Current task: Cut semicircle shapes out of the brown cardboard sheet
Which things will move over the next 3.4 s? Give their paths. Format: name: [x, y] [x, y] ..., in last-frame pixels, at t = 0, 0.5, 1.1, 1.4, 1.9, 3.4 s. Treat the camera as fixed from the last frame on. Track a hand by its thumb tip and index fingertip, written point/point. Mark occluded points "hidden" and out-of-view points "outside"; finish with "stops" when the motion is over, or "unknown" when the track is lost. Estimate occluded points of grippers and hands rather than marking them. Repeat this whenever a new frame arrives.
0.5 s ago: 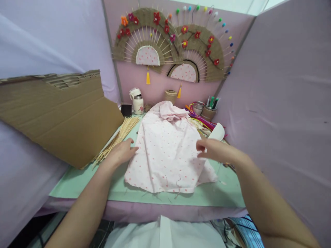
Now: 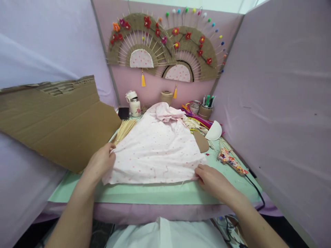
pink dotted fabric: [158, 148] [162, 152] [163, 139] [162, 135] [161, 136] [159, 143]
left hand: [115, 153]/[118, 148] [125, 195]/[132, 187] [129, 148]/[130, 151] [133, 132]/[134, 128] [117, 158]/[116, 152] [126, 148]/[129, 146]
right hand: [204, 178]/[200, 181] [210, 184]/[209, 188] [202, 150]/[198, 151] [195, 133]/[192, 129] [202, 157]/[207, 161] [188, 154]/[188, 153]

